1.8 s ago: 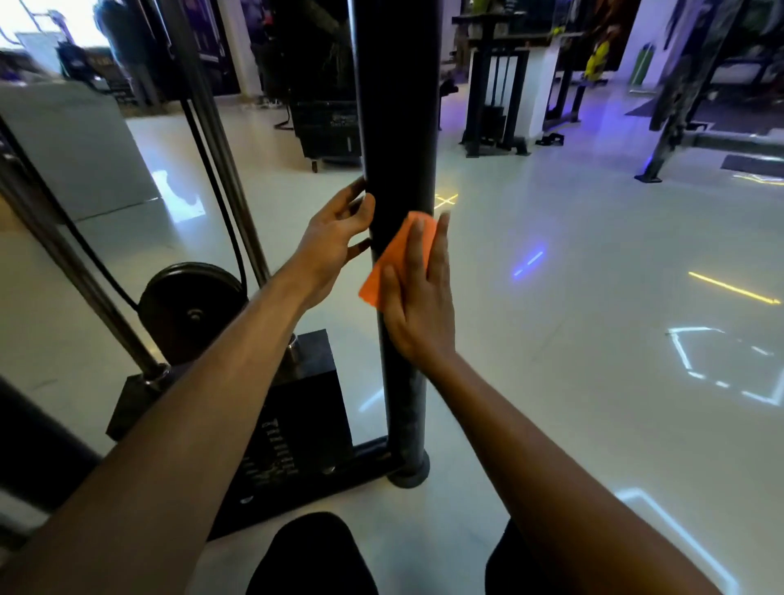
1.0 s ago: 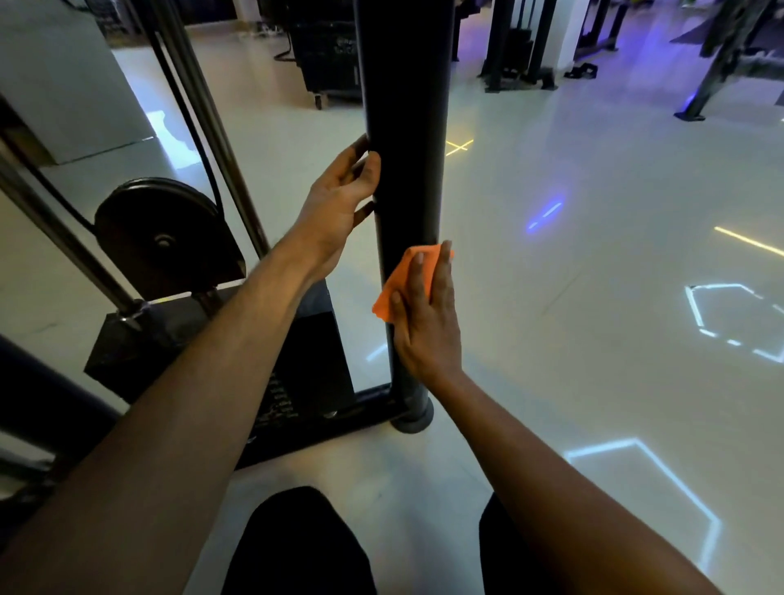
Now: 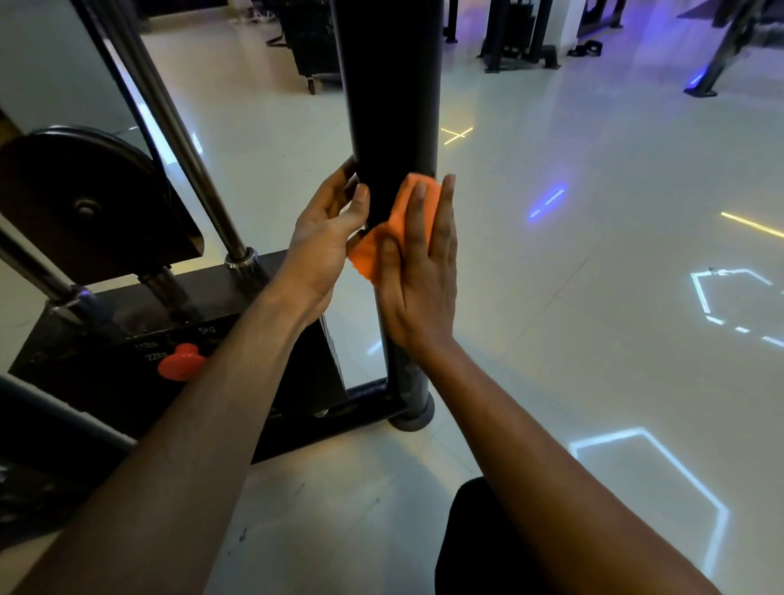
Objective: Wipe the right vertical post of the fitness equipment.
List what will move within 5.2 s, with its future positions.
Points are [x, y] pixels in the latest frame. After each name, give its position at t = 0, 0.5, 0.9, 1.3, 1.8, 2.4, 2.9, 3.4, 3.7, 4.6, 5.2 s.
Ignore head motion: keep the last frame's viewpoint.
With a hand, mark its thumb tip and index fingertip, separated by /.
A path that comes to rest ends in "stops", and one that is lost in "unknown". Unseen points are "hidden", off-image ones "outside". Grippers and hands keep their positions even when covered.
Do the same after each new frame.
orange cleaning cloth: [399, 229] [402, 243] [401, 280] [406, 325] [407, 326] [405, 372] [408, 383] [412, 400] [410, 402] [416, 400] [410, 402]
left hand: [364, 191]/[361, 161] [364, 207]/[360, 181] [370, 228]/[365, 199] [383, 268]/[373, 238] [376, 294]/[381, 276] [380, 327]/[382, 307] [381, 338]/[386, 319] [385, 352]/[386, 334] [388, 361]/[385, 342] [371, 371]/[384, 360] [372, 373]/[385, 363]
right hand: [390, 237]/[433, 182] [389, 252]/[431, 201] [389, 287]/[429, 243] [394, 331]/[420, 286] [394, 334]/[426, 297] [392, 377]/[413, 351] [398, 391]/[419, 364] [403, 407]/[429, 375] [394, 409]/[427, 379] [401, 408]/[434, 371] [398, 395]/[432, 372]

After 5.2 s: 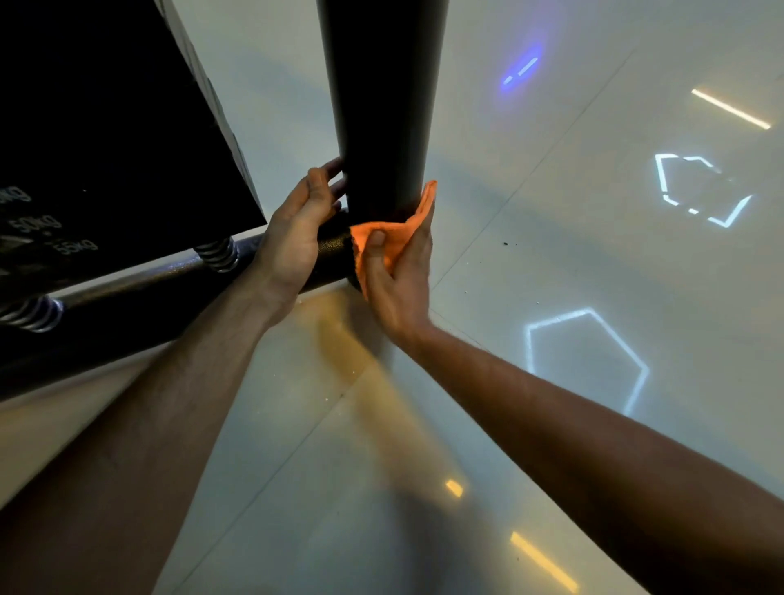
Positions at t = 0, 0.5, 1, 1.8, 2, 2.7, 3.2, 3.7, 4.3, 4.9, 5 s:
orange cleaning cloth: [391, 239] [387, 228] [378, 231] [355, 249] [389, 261] [395, 239] [434, 273] hidden hidden hidden hidden
left hand: [318, 172]/[343, 163] [300, 181]/[334, 180] [298, 196]/[328, 206] [297, 268]/[291, 232] [305, 270]/[293, 235] [328, 202]/[342, 189] [366, 295]/[358, 252] unknown
right hand: [370, 225]/[429, 186] [350, 262]/[389, 196] [342, 268]/[369, 210] [314, 289]/[323, 229] [370, 301]/[380, 244] [380, 233]/[435, 182] [434, 305]/[437, 251] unknown

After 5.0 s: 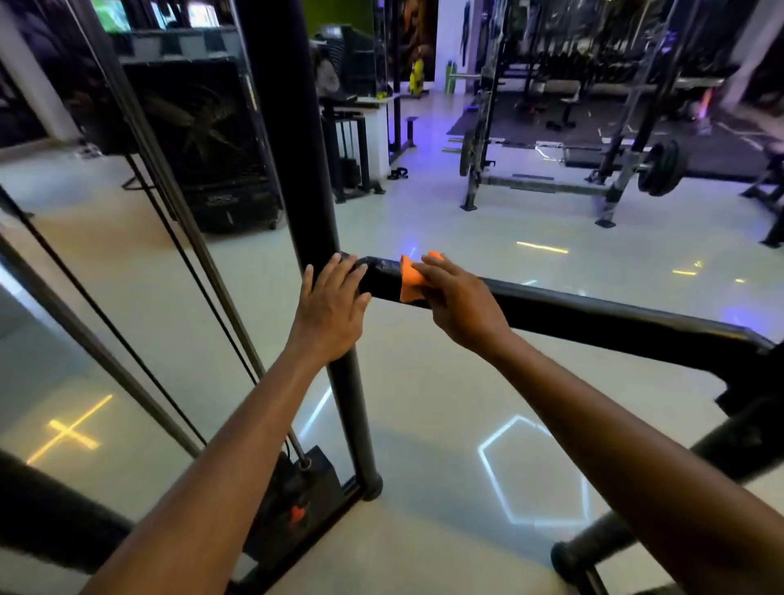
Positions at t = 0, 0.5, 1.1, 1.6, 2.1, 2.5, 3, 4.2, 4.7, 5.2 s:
orange cleaning cloth: [420, 277] [394, 251] [401, 277] [401, 277] [384, 265] [387, 273] [391, 276] [402, 279] [408, 280] [439, 285]
left hand: [364, 293]/[360, 263] [354, 278]/[354, 242] [346, 278]/[331, 241] [353, 276]/[310, 241] [353, 275]/[308, 239] [347, 280]/[309, 240] [346, 281]/[309, 245] [346, 278]/[302, 240] [346, 295]/[320, 260] [387, 315]/[385, 279]
right hand: [426, 293]/[416, 262] [396, 269]/[387, 245] [400, 293]/[387, 262] [398, 292]/[382, 259] [365, 262]/[362, 245] [378, 287]/[361, 252] [376, 284]/[363, 253] [371, 284]/[378, 261] [385, 291]/[379, 259] [411, 284]/[415, 259]

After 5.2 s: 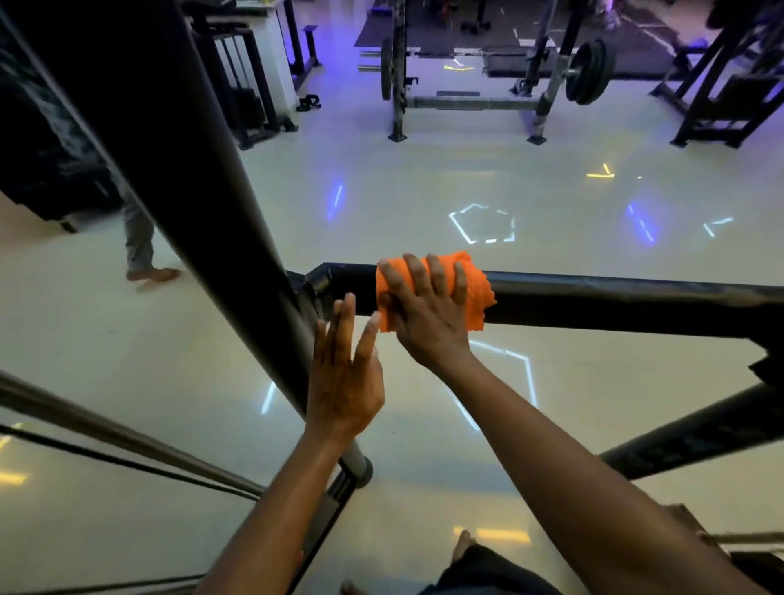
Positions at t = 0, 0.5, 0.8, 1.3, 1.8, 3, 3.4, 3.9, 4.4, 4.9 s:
orange cleaning cloth: [432, 291] [461, 293] [465, 296] [455, 295] [478, 297] [588, 298] [622, 298] [613, 296] [611, 293] [622, 299]
left hand: [372, 351]/[364, 309] [384, 290]/[381, 264] [386, 291]/[381, 263] [386, 291]/[383, 263] [399, 291]/[401, 266] [514, 296]/[509, 273] [524, 292]/[519, 275] [535, 295]/[533, 269] [539, 296]/[532, 271] [551, 298]/[552, 273]
right hand: [393, 295]/[392, 259] [429, 300]/[426, 265] [425, 294]/[427, 264] [418, 295]/[426, 264] [457, 298]/[464, 269] [548, 303]/[560, 269] [582, 300]/[591, 269] [573, 293]/[576, 266] [576, 293]/[578, 269] [591, 303]/[598, 274]

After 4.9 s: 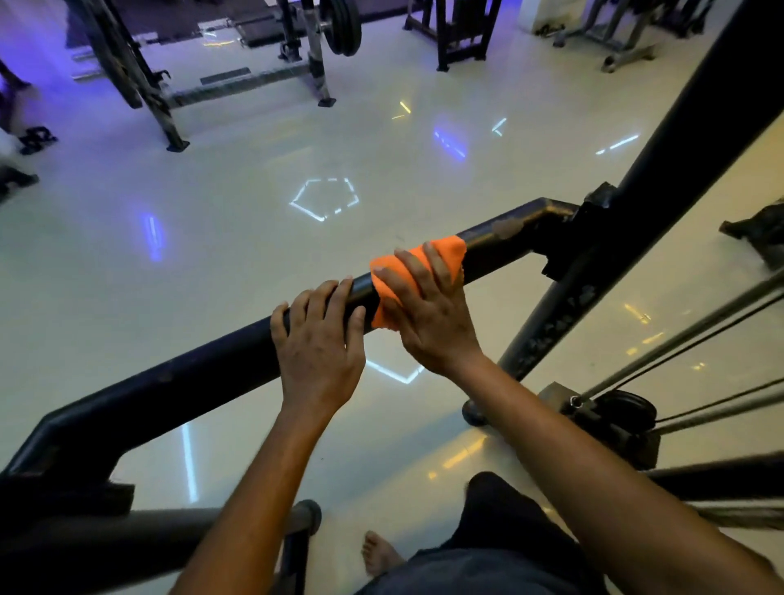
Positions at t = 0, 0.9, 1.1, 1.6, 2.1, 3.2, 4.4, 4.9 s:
orange cleaning cloth: [416, 278] [507, 227] [502, 233] [532, 219] [543, 208] [545, 207] [537, 228] [533, 238]
left hand: [352, 312]/[343, 282] [396, 274]/[392, 257] [406, 274]/[398, 258] [448, 264]/[442, 238] [448, 267]/[442, 237] [466, 260]/[451, 230] [483, 242]/[476, 219] [484, 242]/[476, 223]
right hand: [392, 295]/[386, 263] [492, 235]/[484, 208] [491, 250]/[481, 218] [521, 231]/[511, 201] [531, 208]/[516, 196] [515, 212]/[521, 191] [520, 244]/[520, 209] [516, 256]/[518, 218]

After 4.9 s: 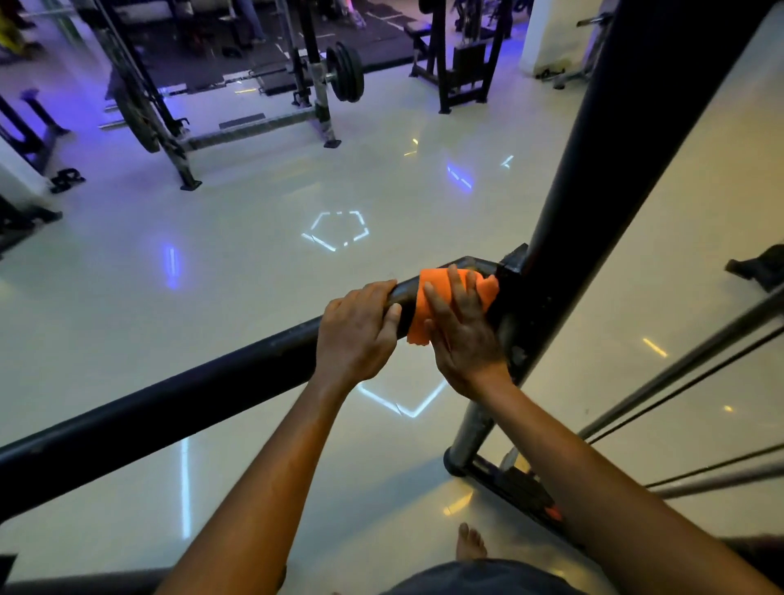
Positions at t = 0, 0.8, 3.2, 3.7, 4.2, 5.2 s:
orange cleaning cloth: [450, 299] [508, 309] hidden hidden hidden hidden
left hand: [392, 304]/[390, 284] [430, 312]/[438, 278] unknown
right hand: [433, 317]/[433, 279] [481, 308]/[494, 266] unknown

